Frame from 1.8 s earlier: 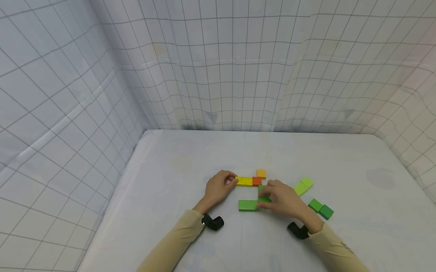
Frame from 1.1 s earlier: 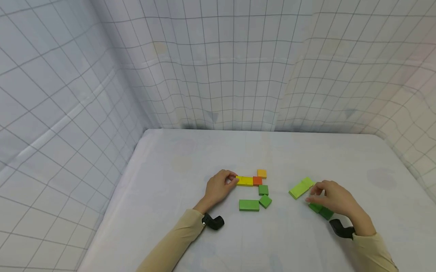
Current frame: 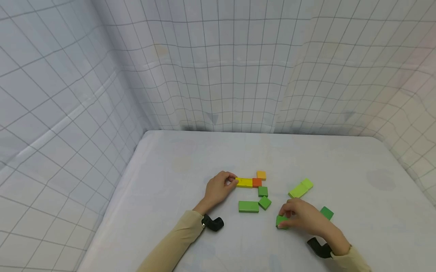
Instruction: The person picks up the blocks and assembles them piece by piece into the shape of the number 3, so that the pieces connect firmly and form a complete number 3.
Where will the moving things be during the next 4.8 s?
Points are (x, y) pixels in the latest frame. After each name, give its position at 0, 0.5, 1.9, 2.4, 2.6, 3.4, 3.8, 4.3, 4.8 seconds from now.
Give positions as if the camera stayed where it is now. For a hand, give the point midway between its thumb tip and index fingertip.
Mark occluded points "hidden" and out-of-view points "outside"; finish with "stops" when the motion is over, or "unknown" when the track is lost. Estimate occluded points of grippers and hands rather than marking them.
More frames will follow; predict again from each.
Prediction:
green square block: (281, 221) (277, 224) (228, 215) (228, 208) (229, 207) (230, 206) (230, 203) stops
right hand: (272, 222) (268, 223) (228, 211) (226, 204) stops

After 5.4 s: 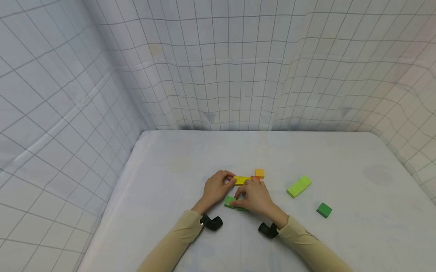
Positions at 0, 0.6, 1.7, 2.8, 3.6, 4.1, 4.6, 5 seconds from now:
lime square block: (305, 181) (305, 181) (305, 181) (305, 181) (304, 182) (306, 180) (288, 169) (275, 162)
right hand: (226, 203) (226, 204) (227, 204) (229, 202) (293, 179) (302, 183) unknown

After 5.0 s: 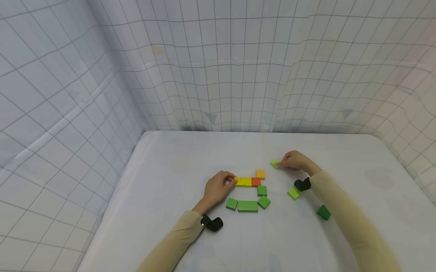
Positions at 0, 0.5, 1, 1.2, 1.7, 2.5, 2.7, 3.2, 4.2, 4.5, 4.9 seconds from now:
lime square block: (276, 163) (262, 163) stops
lime rectangular block: (294, 193) (294, 193) (294, 193) (294, 193) (294, 193) (295, 190) (289, 183) (283, 172) (247, 152) (246, 157) (248, 159)
right hand: (273, 165) (259, 164) (258, 166) (257, 167) (260, 167) (288, 185) (285, 180) (280, 170) (247, 153) (246, 157) (247, 158)

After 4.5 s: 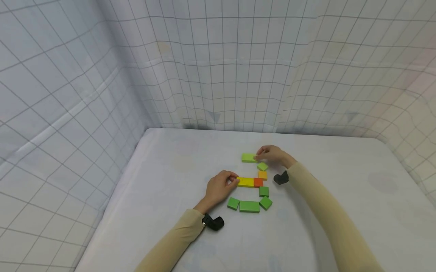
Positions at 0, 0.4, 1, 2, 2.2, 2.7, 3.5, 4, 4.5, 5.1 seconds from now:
dark green square block: (326, 217) (326, 217) (326, 217) (326, 217) (326, 217) (326, 217) (327, 217) (303, 192) (280, 165) (262, 147)
right hand: (249, 157) (250, 158) (250, 159) (250, 159) (252, 155) (279, 170) (320, 214) (298, 191) (275, 163) (259, 149)

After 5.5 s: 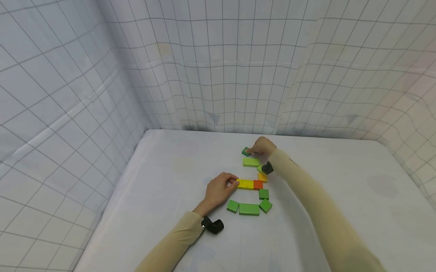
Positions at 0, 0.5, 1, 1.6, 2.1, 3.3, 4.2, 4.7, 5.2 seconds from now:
dark green square block: (247, 152) (237, 155) (237, 159) stops
right hand: (243, 153) (233, 154) (233, 156) stops

